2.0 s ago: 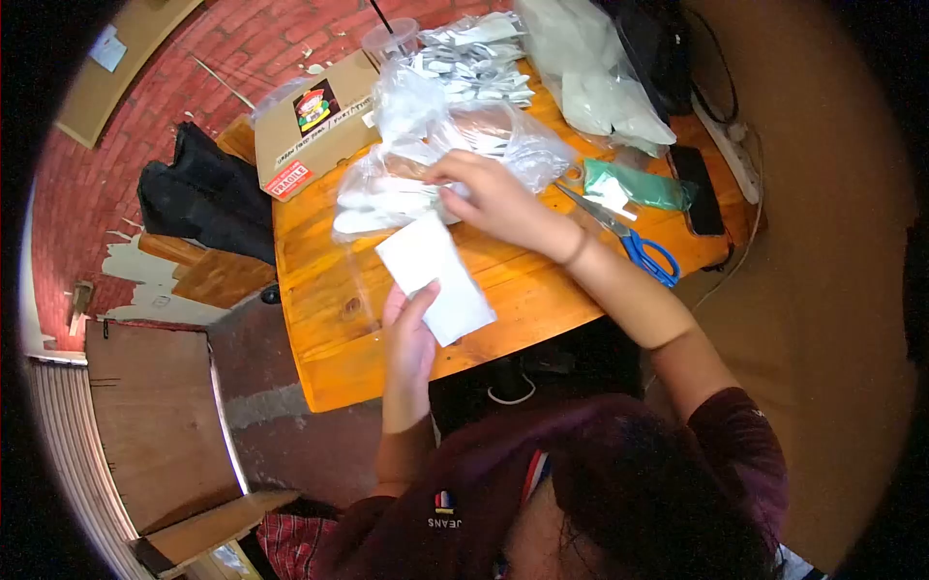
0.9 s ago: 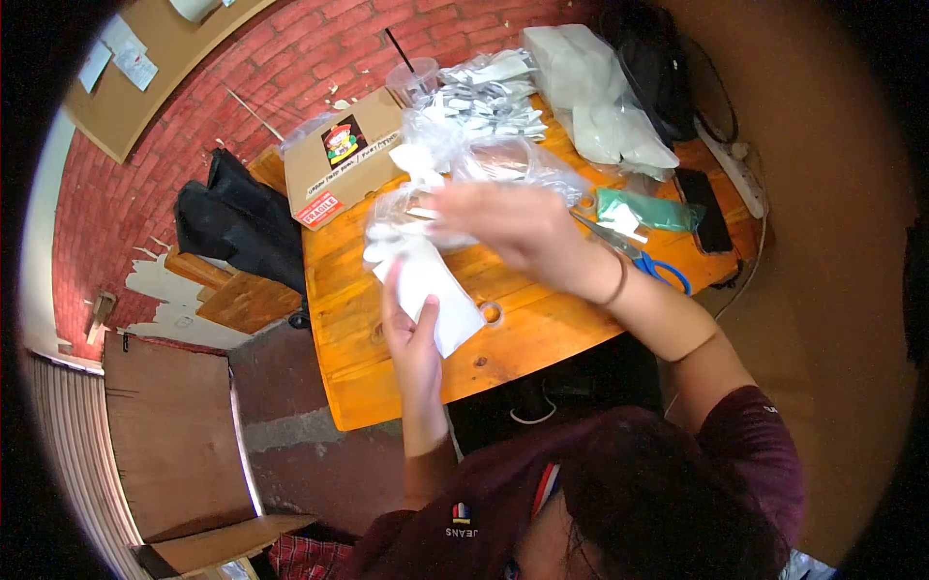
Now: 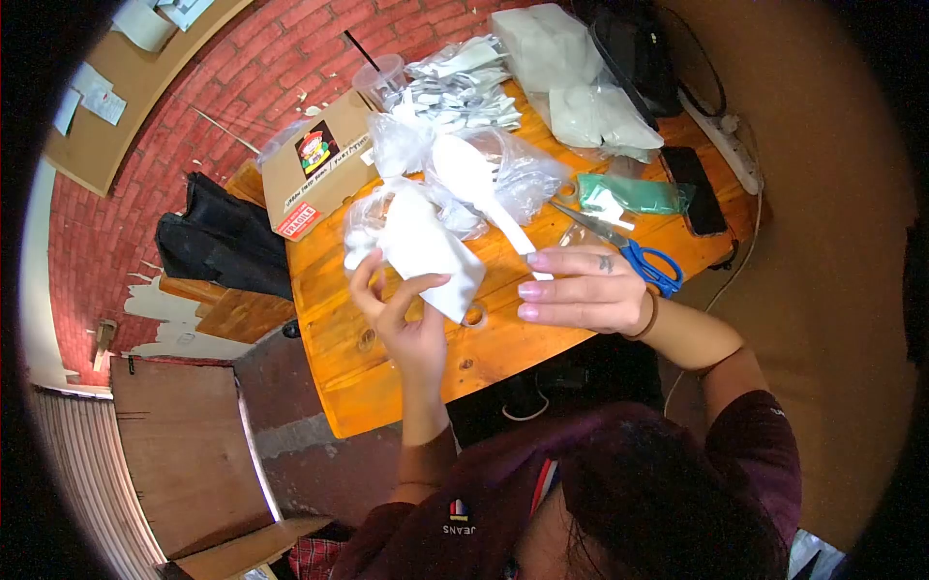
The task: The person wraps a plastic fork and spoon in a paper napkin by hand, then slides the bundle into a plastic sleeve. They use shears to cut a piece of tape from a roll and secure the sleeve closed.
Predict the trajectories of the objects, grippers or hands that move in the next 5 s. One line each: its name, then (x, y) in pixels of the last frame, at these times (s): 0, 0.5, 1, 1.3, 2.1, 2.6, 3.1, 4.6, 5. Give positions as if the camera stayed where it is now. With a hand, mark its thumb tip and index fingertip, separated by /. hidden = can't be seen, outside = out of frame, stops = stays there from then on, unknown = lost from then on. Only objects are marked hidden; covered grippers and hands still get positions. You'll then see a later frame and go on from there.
white paper napkin: (431, 252) (461, 274) (447, 283) (437, 289) (396, 327) (449, 275) (494, 283) (464, 264) (490, 271)
white plastic spoon: (491, 202) (473, 232) (459, 261) (444, 271) (410, 346) (471, 286) (496, 288) (486, 256) (506, 253)
white plastic fork: hidden hidden hidden hidden hidden (518, 237) (510, 282) (483, 261) (502, 262)
left hand: (434, 283)/(434, 272) (450, 292)/(460, 288) (449, 280)/(404, 246) (439, 285)/(406, 258) (408, 339)/(353, 304) (474, 289)/(392, 241) (509, 286)/(443, 232) (498, 266)/(402, 252) (439, 271)/(428, 246)
right hand: (548, 310)/(525, 307) (531, 319)/(515, 319) (510, 329)/(482, 328) (487, 346)/(461, 335) (461, 157)/(456, 154) (525, 178)/(518, 162) (503, 232)/(489, 212) (539, 303)/(538, 280) (559, 283)/(555, 266)

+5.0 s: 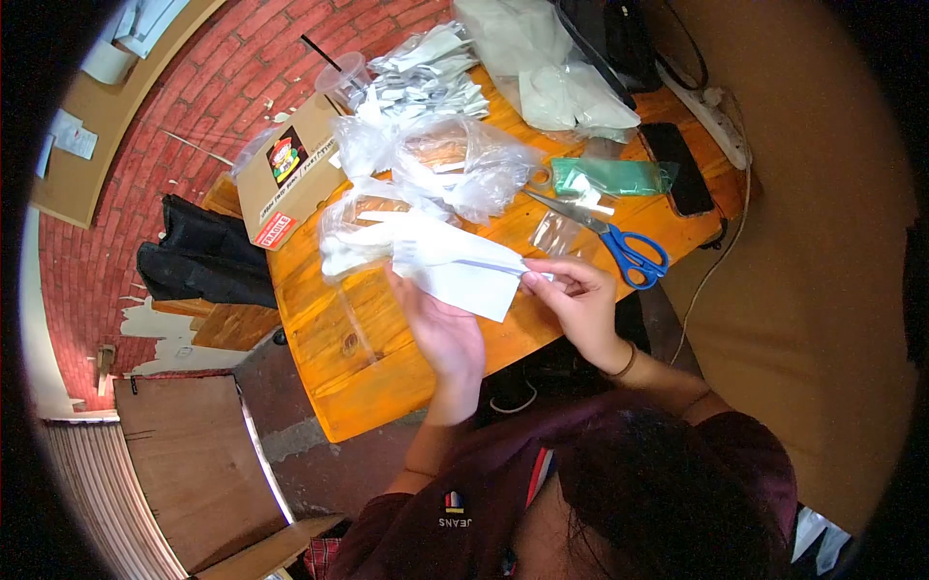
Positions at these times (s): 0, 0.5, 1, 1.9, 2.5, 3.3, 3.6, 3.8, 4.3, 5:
white paper napkin: (457, 273) (463, 277) (454, 273) (457, 267) (465, 252) (460, 268) (460, 272) (458, 277) (478, 285) (534, 276)
left hand: (403, 278)/(396, 250) (407, 276)/(423, 244) (417, 274)/(431, 237) (426, 270)/(429, 225) (433, 263)/(429, 231) (418, 269)/(420, 245) (416, 268)/(421, 249) (410, 273)/(416, 259) (448, 265)/(451, 265) (521, 247)/(515, 252)
right hand: (530, 280)/(526, 262) (542, 268)/(537, 250) (535, 276)/(533, 260) (533, 281)/(534, 265) (537, 275)/(533, 263) (531, 274)/(522, 263) (530, 278)/(523, 258) (521, 293)/(523, 269) (527, 278)/(524, 257) (550, 294)/(543, 274)

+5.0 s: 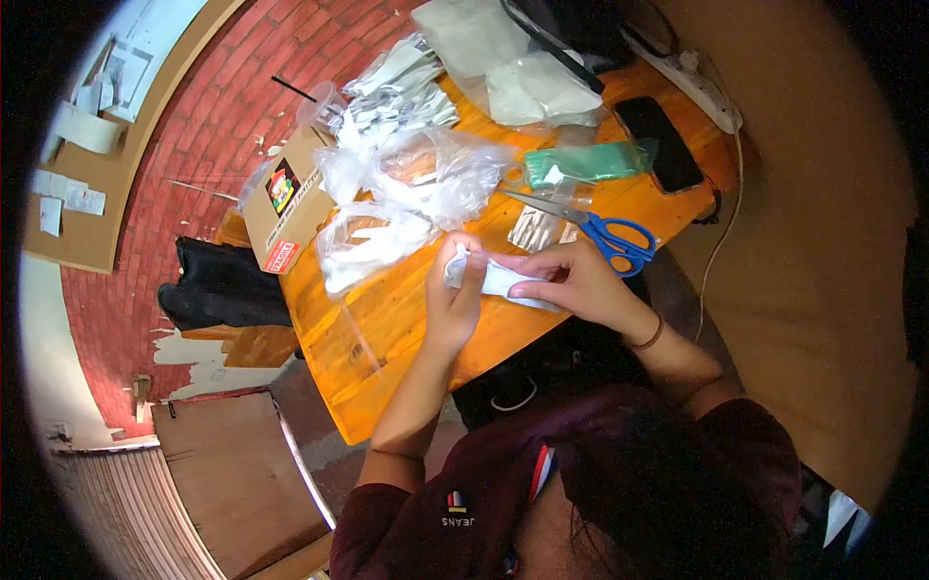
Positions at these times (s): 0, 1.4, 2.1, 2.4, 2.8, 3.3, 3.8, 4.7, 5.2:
white paper napkin: (498, 278) (542, 234) (534, 235) (531, 240) (533, 242) (616, 185) (647, 182) (580, 193) (491, 253)
clear plastic sleeve: hidden hidden hidden hidden hidden (558, 228) (546, 218) (446, 195) (441, 264)
left hand: (478, 252)/(478, 257) (532, 162)/(541, 185) (514, 171)/(521, 197) (515, 186)/(521, 201) (513, 186)/(521, 203) (568, 164)/(549, 165) (557, 169)/(549, 172) (449, 215)/(443, 180) (445, 275)/(440, 262)
right hand: (516, 294)/(511, 274) (560, 254)/(546, 246) (551, 261)/(548, 254) (538, 264)/(539, 260) (543, 260)/(541, 258) (624, 200)/(604, 193) (654, 195)/(637, 184) (584, 207)/(555, 190) (498, 275)/(494, 274)

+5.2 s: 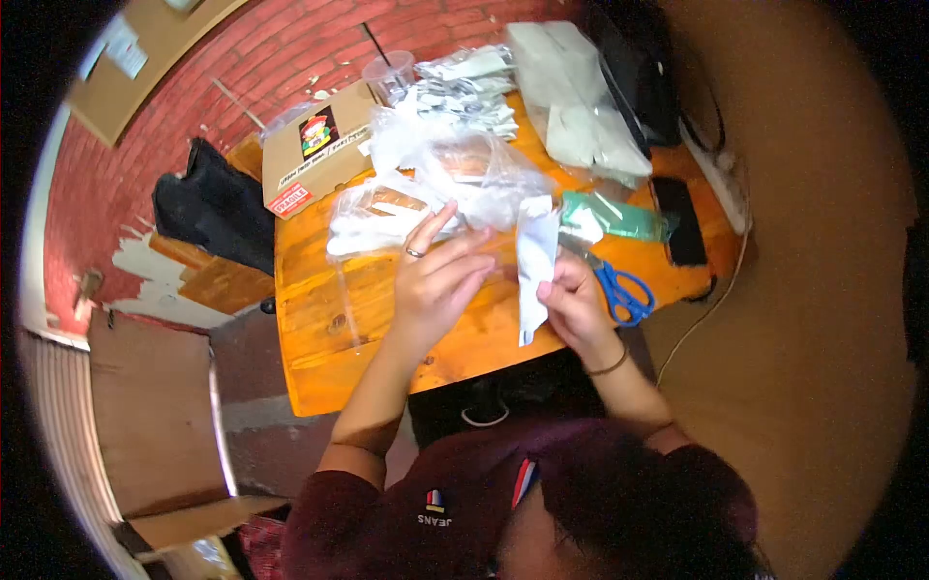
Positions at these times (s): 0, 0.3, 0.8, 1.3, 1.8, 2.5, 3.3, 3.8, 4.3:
white paper napkin: (536, 264) (526, 277) (561, 269) (604, 265) (528, 296) (519, 323) (528, 317) (534, 314) (559, 306)
clear plastic sleeve: (486, 258) (491, 266) (522, 265) (531, 265) (504, 293) (496, 322) (484, 292) (489, 293) (509, 300)
left hand: (484, 270)/(489, 256) (484, 285)/(492, 232) (487, 280)/(514, 239) (509, 254)/(519, 254) (498, 237)/(508, 231) (481, 238)/(482, 223) (463, 231)/(443, 216) (474, 234)/(466, 210) (498, 257)/(489, 236)
right hand: (536, 285)/(532, 284) (527, 303)/(526, 300) (568, 290)/(549, 287) (590, 292)/(594, 288) (540, 320)/(538, 315) (537, 347)/(530, 338) (543, 337)/(542, 333) (545, 336)/(543, 331) (559, 325)/(558, 320)

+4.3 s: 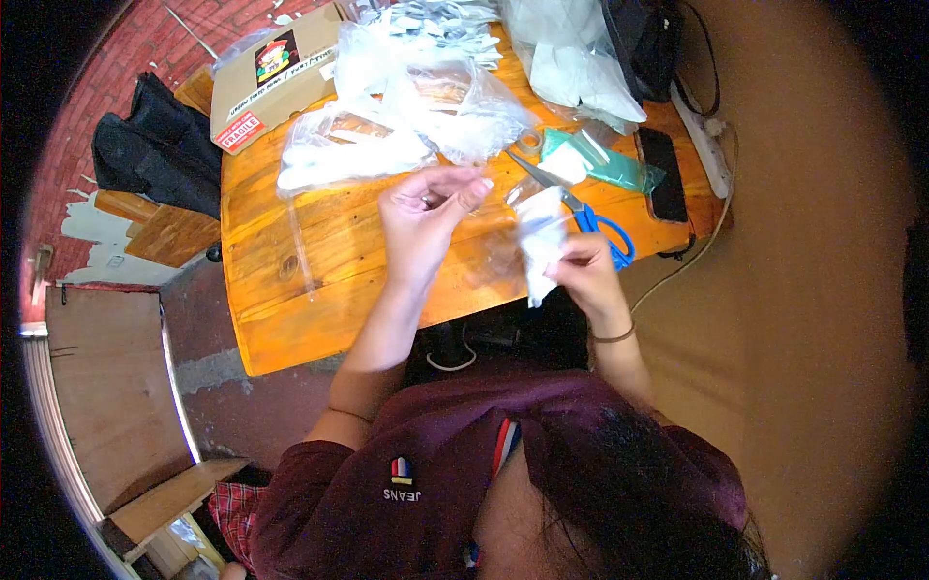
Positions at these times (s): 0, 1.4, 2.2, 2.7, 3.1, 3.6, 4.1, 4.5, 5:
white paper napkin: (541, 249) (648, 130) (553, 138) (532, 150) (545, 151) (528, 176) (506, 214) (493, 234) (487, 264)
white plastic spoon: hidden (533, 209) (576, 90) (557, 89) hidden hidden hidden hidden hidden
white plastic fork: hidden (758, 101) (610, 100) (586, 107) hidden hidden hidden hidden hidden
clear plastic sleeve: (491, 239) (486, 247) (473, 281) (475, 284) (471, 276) (475, 285) (482, 285) (490, 270) (493, 271)
left hand: (481, 190)/(470, 166) (506, 240)/(500, 197) (520, 244)/(510, 225) (519, 241)/(509, 222) (501, 214)/(497, 193) (510, 225)/(510, 210) (517, 221)/(508, 186) (511, 222)/(493, 171) (496, 227)/(482, 197)
right hand: (542, 270)/(540, 265) (600, 179)/(619, 151) (537, 197)/(544, 171) (522, 197)/(525, 179) (527, 186)/(535, 177) (550, 144)/(568, 70) (524, 179)/(516, 148) (522, 191)/(518, 176) (527, 212)/(520, 198)

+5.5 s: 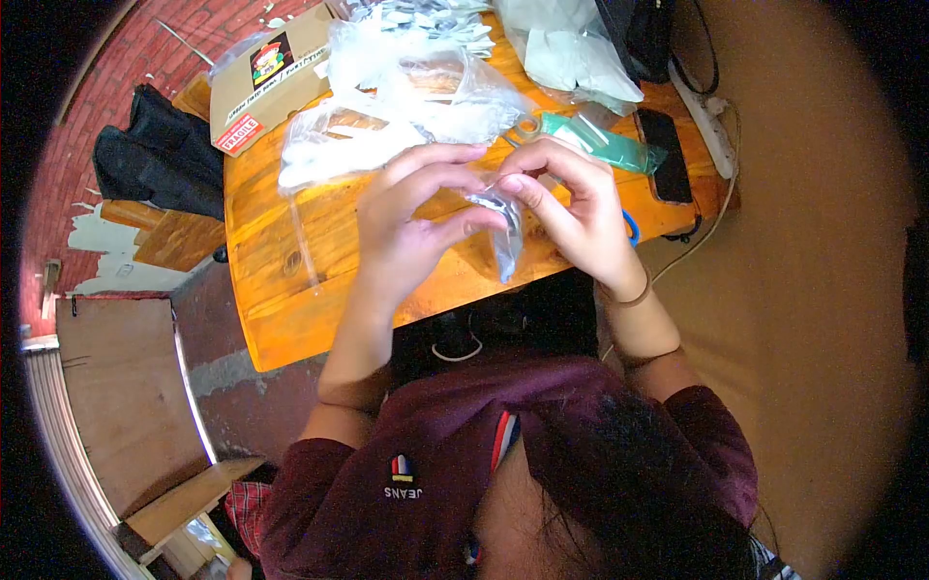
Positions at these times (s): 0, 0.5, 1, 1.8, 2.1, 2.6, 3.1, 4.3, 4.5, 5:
white paper napkin: (502, 232) (479, 218) (536, 232) (493, 179) (493, 197) (497, 188) stops
clear plastic sleeve: (502, 232) (488, 194) (525, 204) (483, 225) (488, 234) stops
small clear tape roll: hidden (399, 254) (399, 254) hidden hidden (428, 243) (464, 244) (464, 248) (468, 261) (478, 270)
left hand: (496, 205)/(478, 180) (485, 163)/(474, 128) (518, 192)/(512, 31) (478, 247)/(483, 234) (452, 278)/(450, 244) (436, 258)/(405, 240) (462, 263)/(444, 245) (486, 242)/(461, 257) (501, 259)/(475, 242) (509, 285)/(500, 205)
right hand: (510, 182)/(509, 176) (529, 171)/(538, 115) (534, 132)/(552, 96) (516, 251)/(504, 206) (514, 255)/(497, 230) (483, 235)/(472, 210) (478, 247)/(459, 218) (526, 191)/(527, 190) (526, 188)/(526, 185) (567, 198)/(572, 159)

